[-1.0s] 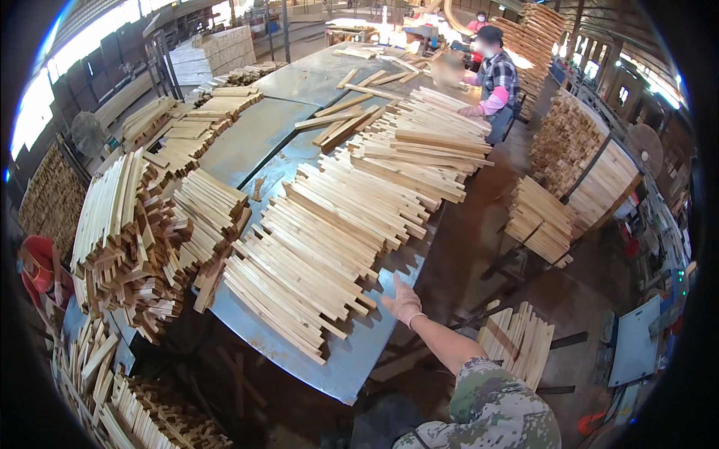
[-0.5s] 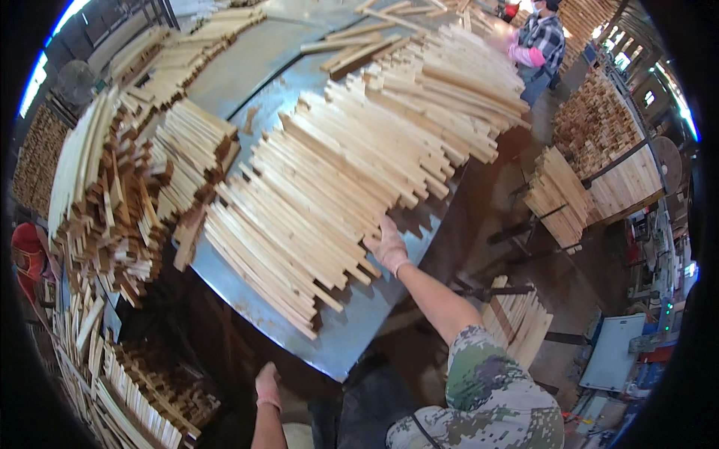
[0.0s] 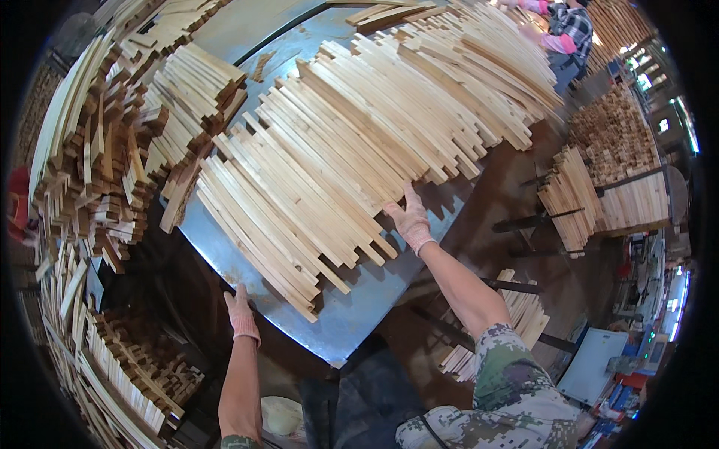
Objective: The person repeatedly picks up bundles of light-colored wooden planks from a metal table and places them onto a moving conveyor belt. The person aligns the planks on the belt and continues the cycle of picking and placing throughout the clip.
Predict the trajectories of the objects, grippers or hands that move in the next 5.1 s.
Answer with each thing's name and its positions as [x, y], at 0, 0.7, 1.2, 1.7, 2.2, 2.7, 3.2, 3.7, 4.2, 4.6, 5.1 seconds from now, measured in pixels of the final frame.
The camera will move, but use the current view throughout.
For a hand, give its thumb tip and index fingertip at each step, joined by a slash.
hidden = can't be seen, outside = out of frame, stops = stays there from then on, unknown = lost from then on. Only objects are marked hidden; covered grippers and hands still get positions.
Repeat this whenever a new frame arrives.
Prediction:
bundle of light wooden planks: [294, 204] [282, 217] [308, 279] [321, 320] [270, 362] outside outside outside outside outside outside
left hand: [238, 285]/[228, 289] [217, 250]/[209, 261] [269, 320]/[271, 308] [297, 349]/[303, 333] [268, 409]/[264, 383] outside outside outside outside outside outside
right hand: [388, 207]/[409, 183] [351, 174]/[360, 152] [398, 270]/[407, 246] [419, 304]/[414, 296] [369, 309]/[363, 289] [217, 431]/[214, 415] outside outside outside outside outside

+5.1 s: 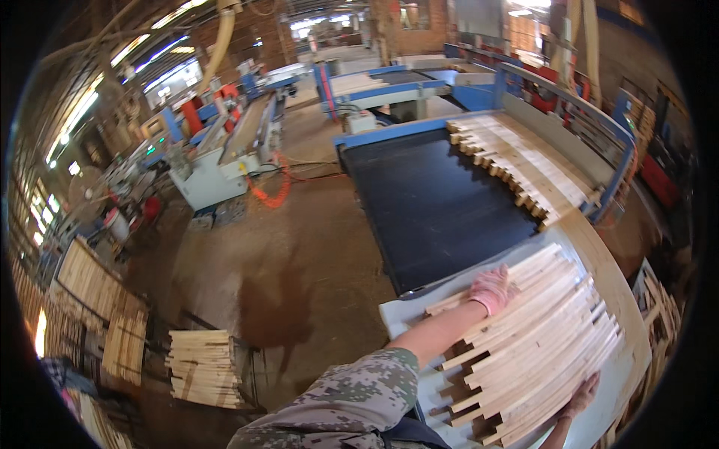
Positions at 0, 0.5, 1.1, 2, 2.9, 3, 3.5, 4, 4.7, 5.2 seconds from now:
right hand: [595, 373]/[596, 368] [572, 385]/[597, 377] [580, 378]/[594, 368] [599, 384]/[605, 372] [597, 379]/[605, 370] [598, 380]/[601, 369] [597, 382]/[598, 369] [585, 382]/[595, 370] stops

